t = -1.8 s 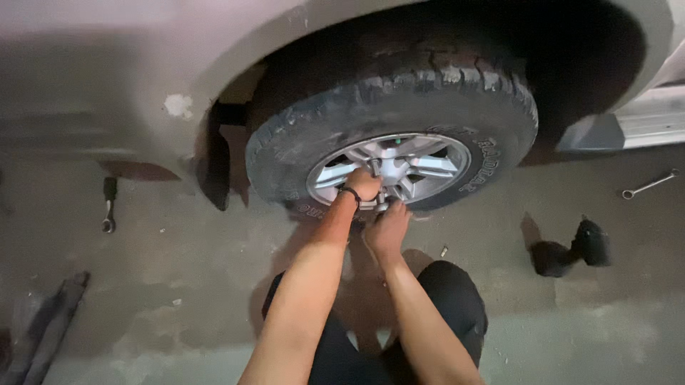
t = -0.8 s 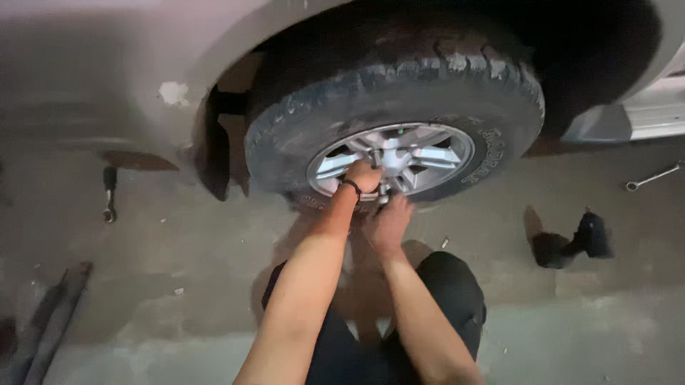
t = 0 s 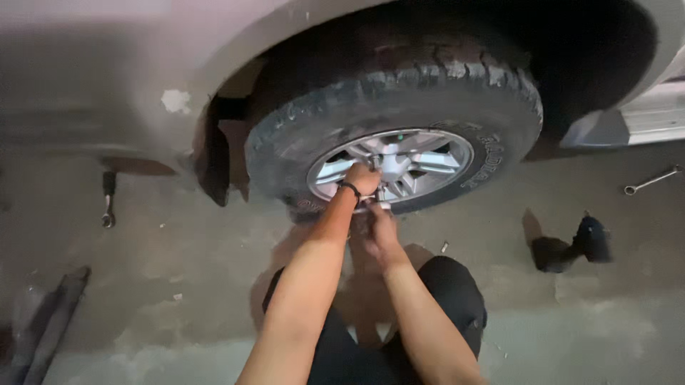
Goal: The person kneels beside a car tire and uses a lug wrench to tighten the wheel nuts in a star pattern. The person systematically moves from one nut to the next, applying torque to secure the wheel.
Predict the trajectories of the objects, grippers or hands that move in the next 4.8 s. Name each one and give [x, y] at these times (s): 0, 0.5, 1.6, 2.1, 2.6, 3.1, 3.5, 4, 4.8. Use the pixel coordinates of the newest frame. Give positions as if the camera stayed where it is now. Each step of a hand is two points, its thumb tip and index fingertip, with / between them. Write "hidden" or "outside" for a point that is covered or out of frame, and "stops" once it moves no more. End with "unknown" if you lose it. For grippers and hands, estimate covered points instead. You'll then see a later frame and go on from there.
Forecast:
ratchet wrench with socket extension: [371, 206] [381, 206] [382, 211] [378, 205] [386, 228] [395, 244] [405, 251] [431, 266] [375, 230]
chrome lug nut: hidden hidden hidden hidden hidden [393, 203] [357, 182] [363, 266] hidden
left hand: [382, 172]/[375, 179] [378, 170]/[371, 177] [388, 179]/[377, 181] [385, 170]/[375, 175] [390, 187]/[382, 183] [401, 212]/[399, 197] [364, 188]/[361, 182] [367, 258]/[365, 274] [378, 206]/[372, 218]
right hand: [367, 200]/[364, 204] [368, 203]/[375, 200] [369, 209]/[380, 203] [371, 209]/[389, 196] [373, 229]/[386, 221] [375, 260]/[391, 243] [389, 272]/[403, 245] [415, 284]/[429, 262] [363, 234]/[367, 234]

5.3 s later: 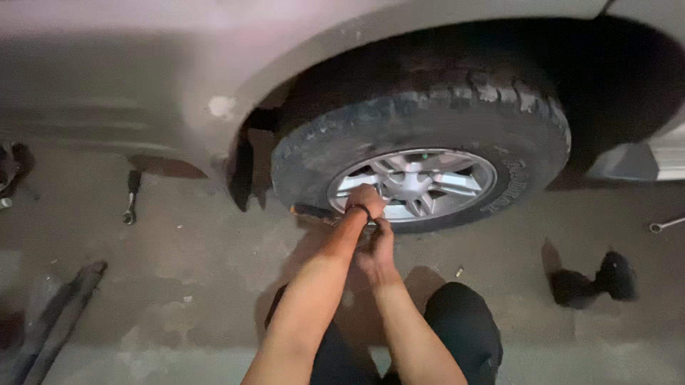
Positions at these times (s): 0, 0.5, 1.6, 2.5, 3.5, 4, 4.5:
left hand: [382, 197]/[375, 200] [379, 198]/[368, 199] [322, 210]/[318, 214] [386, 200]/[374, 205] [385, 193]/[376, 199] [386, 193]/[376, 200] [377, 191]/[366, 197]
right hand: [372, 215]/[368, 219] [365, 213]/[367, 219] [367, 215]/[372, 222] [354, 212]/[350, 219] [368, 230]/[383, 221] [366, 231]/[381, 218] [361, 225]/[367, 227]

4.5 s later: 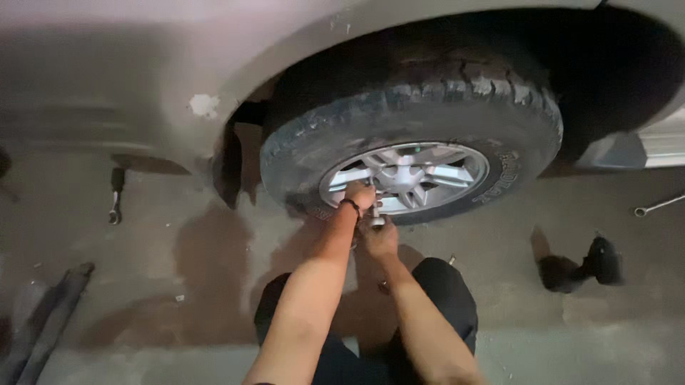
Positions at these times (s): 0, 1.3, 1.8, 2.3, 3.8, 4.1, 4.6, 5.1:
left hand: [380, 187]/[369, 194] [392, 193]/[379, 200] [381, 191]/[372, 197] [388, 194]/[377, 200] [385, 194]/[379, 201] [387, 195]/[385, 202] [384, 186]/[373, 198] [388, 192]/[381, 200]
right hand: [365, 222]/[371, 224] [370, 218]/[378, 219] [374, 222]/[382, 220] [378, 224]/[388, 218] [362, 224]/[372, 220] [369, 221]/[370, 220] [376, 231]/[376, 222] [377, 229]/[382, 221]

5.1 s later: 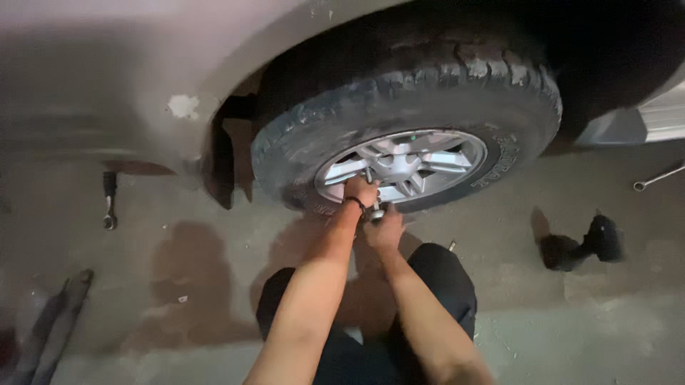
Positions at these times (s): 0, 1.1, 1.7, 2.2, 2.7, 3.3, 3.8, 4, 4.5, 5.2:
right hand: [371, 221]/[376, 212] [368, 223]/[377, 215] [367, 219]/[377, 211] [369, 216]/[376, 207] [362, 218]/[365, 218] [364, 214]/[369, 211] [359, 213]/[358, 214] [366, 223]/[378, 204] [365, 222]/[373, 210] [364, 223]/[372, 212]

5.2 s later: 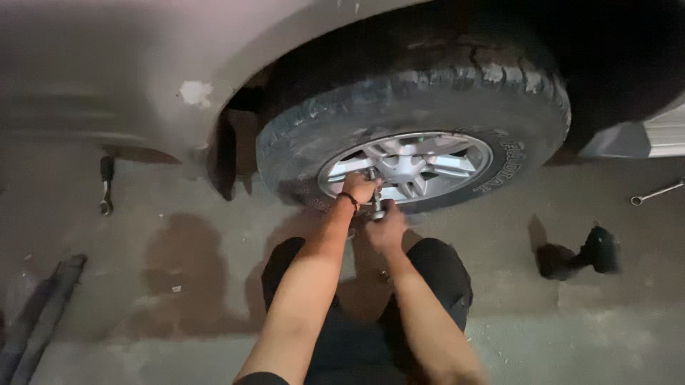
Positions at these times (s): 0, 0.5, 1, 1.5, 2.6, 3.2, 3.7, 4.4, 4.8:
ratchet wrench with socket extension: [378, 213] [377, 215] [381, 214] [381, 215] [379, 215] [374, 221] [385, 244] [406, 241] [412, 240]
chrome lug nut: hidden hidden hidden hidden hidden hidden [387, 206] [357, 201] [370, 261]
left hand: [386, 183]/[375, 186] [389, 183]/[376, 188] [384, 183]/[382, 191] [389, 185]/[379, 190] [388, 181]/[383, 190] [386, 187]/[380, 182] [393, 212]/[383, 204] [369, 200]/[363, 201] [379, 261]/[372, 258]
right hand: [370, 223]/[379, 212] [374, 223]/[385, 209] [370, 220]/[384, 209] [367, 218]/[376, 209] [368, 215]/[370, 215] [359, 227]/[370, 216] [371, 260]/[377, 250] [395, 258]/[401, 247] [402, 258]/[411, 250]

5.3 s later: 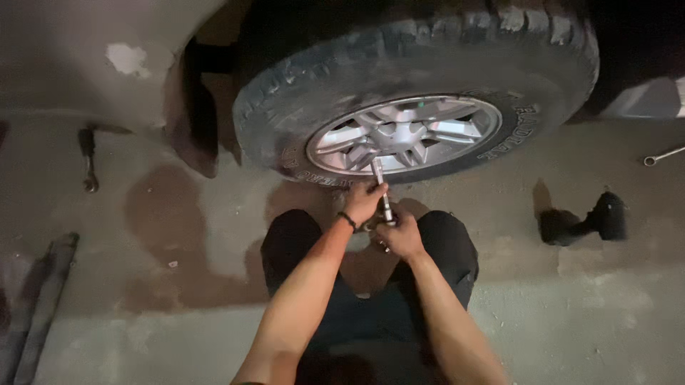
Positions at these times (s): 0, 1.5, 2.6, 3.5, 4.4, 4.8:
ratchet wrench with socket extension: [386, 216] [396, 191] [400, 184] stops
left hand: [387, 180]/[384, 193] [377, 168]/[384, 182] [374, 157]/[386, 176] [383, 163]/[386, 168] [391, 171]/[392, 182] [381, 161]/[391, 174]
right hand: [376, 227]/[378, 217] [419, 189]/[418, 188] [465, 169]/[455, 163] [493, 159]/[473, 162] [517, 181]/[485, 160] [498, 198]/[493, 190]

